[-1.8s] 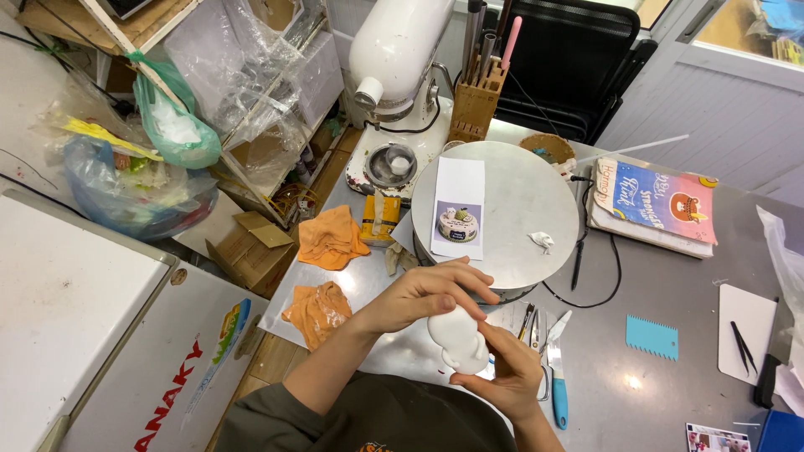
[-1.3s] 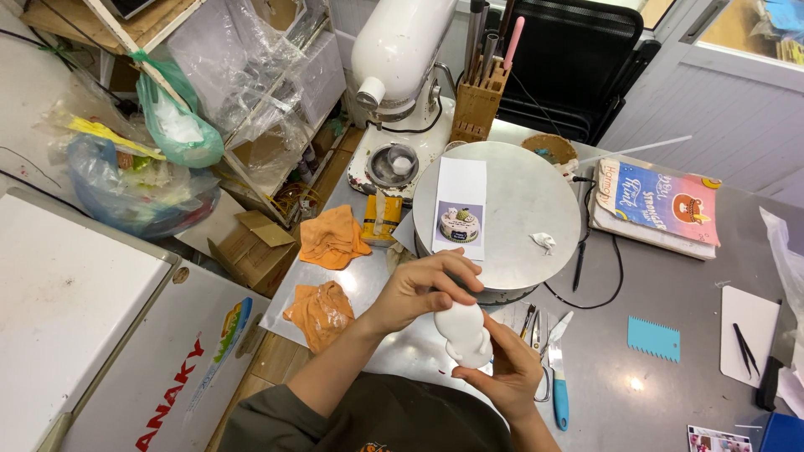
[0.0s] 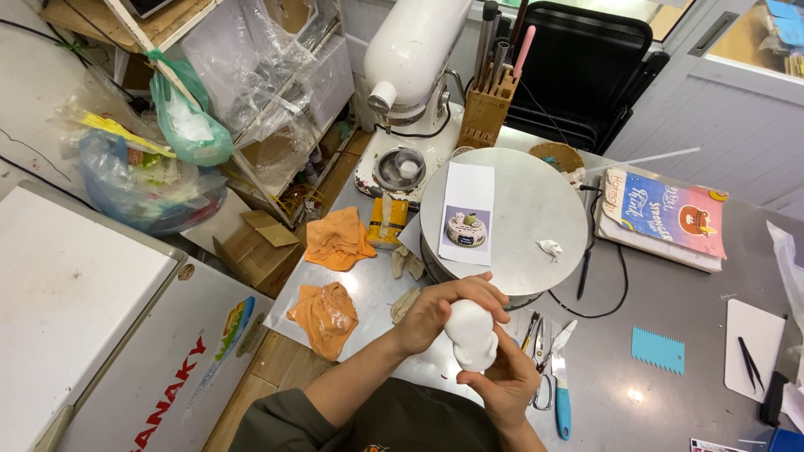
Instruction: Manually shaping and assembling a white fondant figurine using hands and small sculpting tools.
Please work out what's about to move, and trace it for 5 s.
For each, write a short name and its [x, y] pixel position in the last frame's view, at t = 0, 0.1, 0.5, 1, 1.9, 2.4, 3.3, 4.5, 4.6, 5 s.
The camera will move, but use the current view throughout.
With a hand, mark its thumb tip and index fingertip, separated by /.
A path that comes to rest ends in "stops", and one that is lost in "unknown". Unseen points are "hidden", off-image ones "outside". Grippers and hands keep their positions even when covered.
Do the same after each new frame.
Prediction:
left hand: [440, 302]/[490, 313] [432, 298]/[493, 310] [429, 303]/[489, 314] [431, 278]/[467, 326] [442, 278]/[480, 316] [446, 307]/[469, 320] [463, 321]/[455, 324] [477, 365]/[470, 311] [474, 363]/[470, 308] [434, 305]/[487, 294]
right hand: [458, 375]/[489, 322] [457, 375]/[489, 321] [452, 378]/[480, 326] [445, 376]/[471, 325] [458, 366]/[487, 320] [469, 378]/[486, 331] [474, 371]/[489, 328] [496, 356]/[499, 311] [492, 357]/[498, 312] [472, 361]/[491, 328]

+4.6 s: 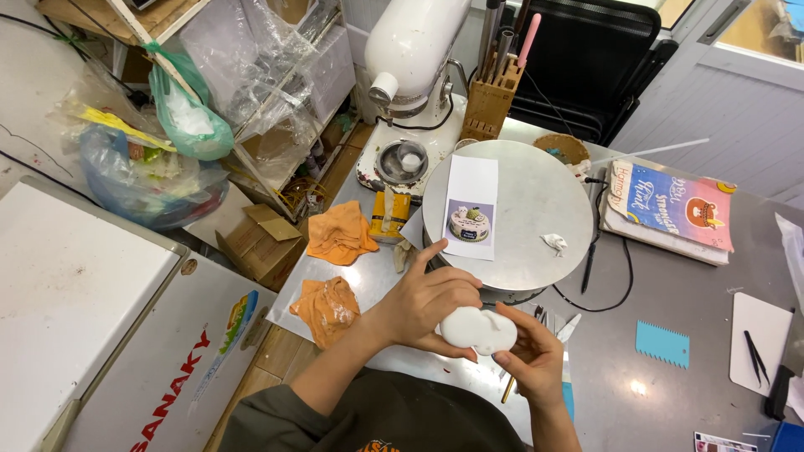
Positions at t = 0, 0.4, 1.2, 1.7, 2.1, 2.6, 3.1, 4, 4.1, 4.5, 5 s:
white fondant figurine: [477, 330] [473, 321] [495, 310] [500, 316] [502, 316] [500, 299] [492, 259] [429, 256] [421, 258] [418, 263] [415, 258]
left hand: [478, 359]/[473, 303] [437, 302]/[490, 289] [456, 284]/[506, 264] [478, 300]/[510, 275] [484, 315]/[505, 274] [466, 276]/[486, 267] [462, 231]/[484, 235] [415, 257]/[424, 222] [409, 260]/[416, 228] [422, 296]/[429, 259] [423, 287]/[423, 258]
right hand: [496, 352]/[502, 307] [475, 356]/[494, 323] [474, 337]/[516, 321] [476, 344]/[521, 330] [479, 344]/[523, 328] [480, 325]/[519, 309] [476, 282]/[505, 266] [419, 283]/[439, 262] [410, 285]/[430, 264] [416, 293]/[443, 260] [548, 254]/[557, 245]

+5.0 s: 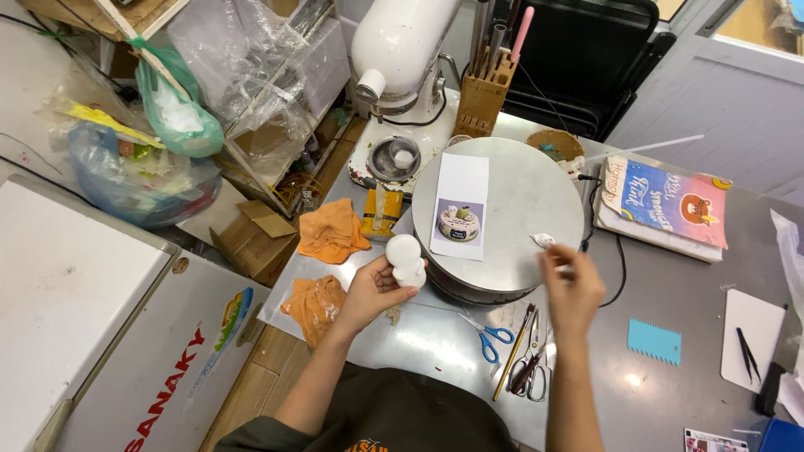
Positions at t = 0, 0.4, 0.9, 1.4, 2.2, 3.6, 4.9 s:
white fondant figurine: [406, 260] [406, 266] [471, 261] [521, 264] [515, 258] stops
small lump of white fondant: [543, 240] [544, 242] [555, 250] [584, 298] [510, 318] [558, 227] [558, 227]
left hand: [414, 289]/[414, 259] [415, 296]/[416, 264] [465, 292]/[469, 246] [511, 290]/[520, 237] [502, 329]/[500, 315] [463, 302]/[461, 298] [465, 306]/[470, 303]
right hand: [540, 255]/[550, 247] [545, 251]/[559, 242] [558, 258]/[564, 262] [579, 309]/[585, 292] [502, 338]/[512, 317] [499, 296]/[505, 288] [470, 308]/[464, 310]

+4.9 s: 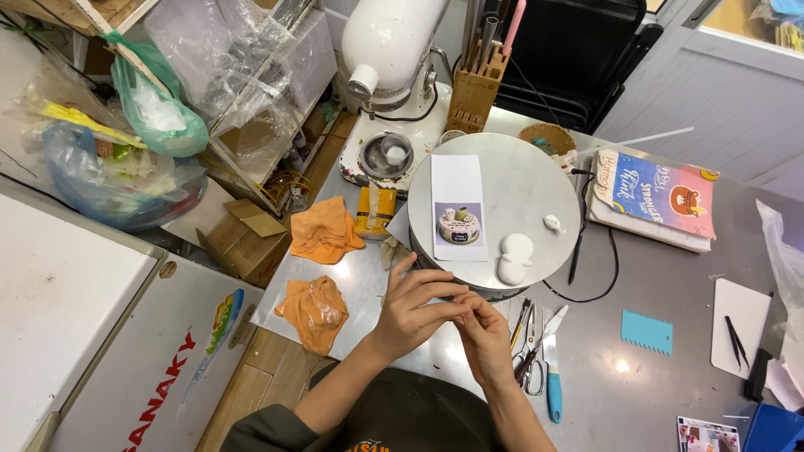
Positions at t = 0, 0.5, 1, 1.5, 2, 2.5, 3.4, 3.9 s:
tiny white fondant piece: hidden [459, 327] [458, 331] [456, 330] [454, 329] [455, 328] [458, 327] [489, 322]
left hand: [460, 310]/[465, 307] [451, 313]/[457, 316] [461, 335]/[456, 328] [457, 324]/[462, 320] [457, 333]/[444, 325] [465, 337]/[462, 331] [458, 344]/[446, 339] [469, 348]/[450, 332]
right hand: [465, 310]/[459, 313] [460, 325]/[453, 319] [463, 329]/[454, 327] [461, 327]/[452, 312] [456, 333]/[452, 329] [462, 331]/[460, 333] [474, 338]/[468, 329] [489, 322]/[493, 318]

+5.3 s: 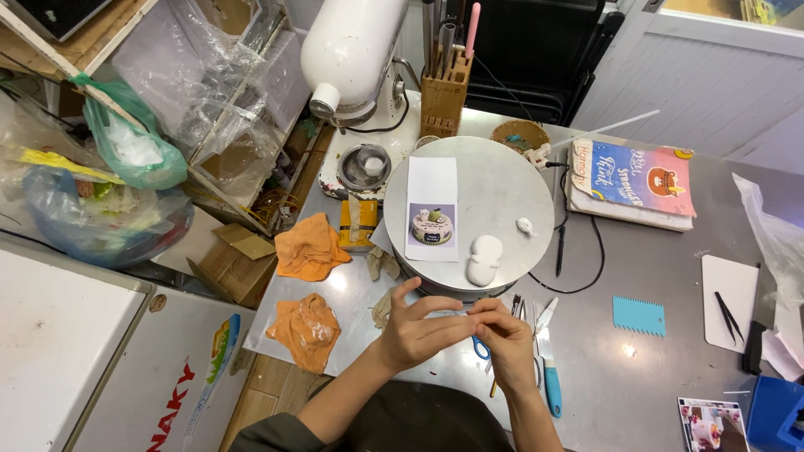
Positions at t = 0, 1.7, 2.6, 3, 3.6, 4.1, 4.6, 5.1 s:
tiny white fondant piece: hidden hidden [468, 318] [465, 325] [464, 352] [464, 336] [458, 337] [465, 324]
left hand: [467, 327]/[474, 327] outside/[485, 355] [459, 331]/[459, 314] [464, 332]/[460, 319] [464, 366]/[466, 350] [463, 340]/[462, 328] [462, 337]/[460, 330] [462, 326]/[455, 314]

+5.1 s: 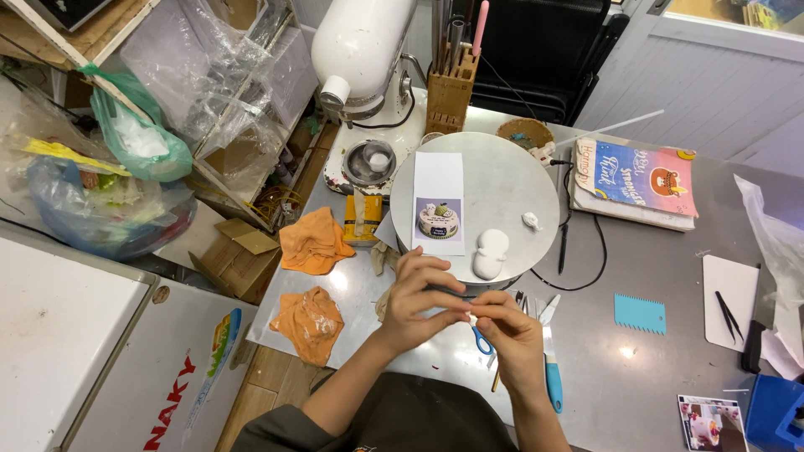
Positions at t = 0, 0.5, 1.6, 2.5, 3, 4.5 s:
white fondant figurine: [491, 254] [491, 254] [491, 254] [491, 254] [491, 254] [490, 233]
left hand: [470, 321]/[463, 308] [482, 283]/[479, 276] [476, 278]/[483, 273] [477, 281]/[480, 270] [471, 278]/[471, 272] [468, 258]/[463, 250]
right hand: [479, 321]/[474, 313] [544, 305]/[544, 295] [501, 284]/[505, 269] [500, 284]/[503, 271] [495, 285]/[497, 272] [504, 225]/[501, 211]

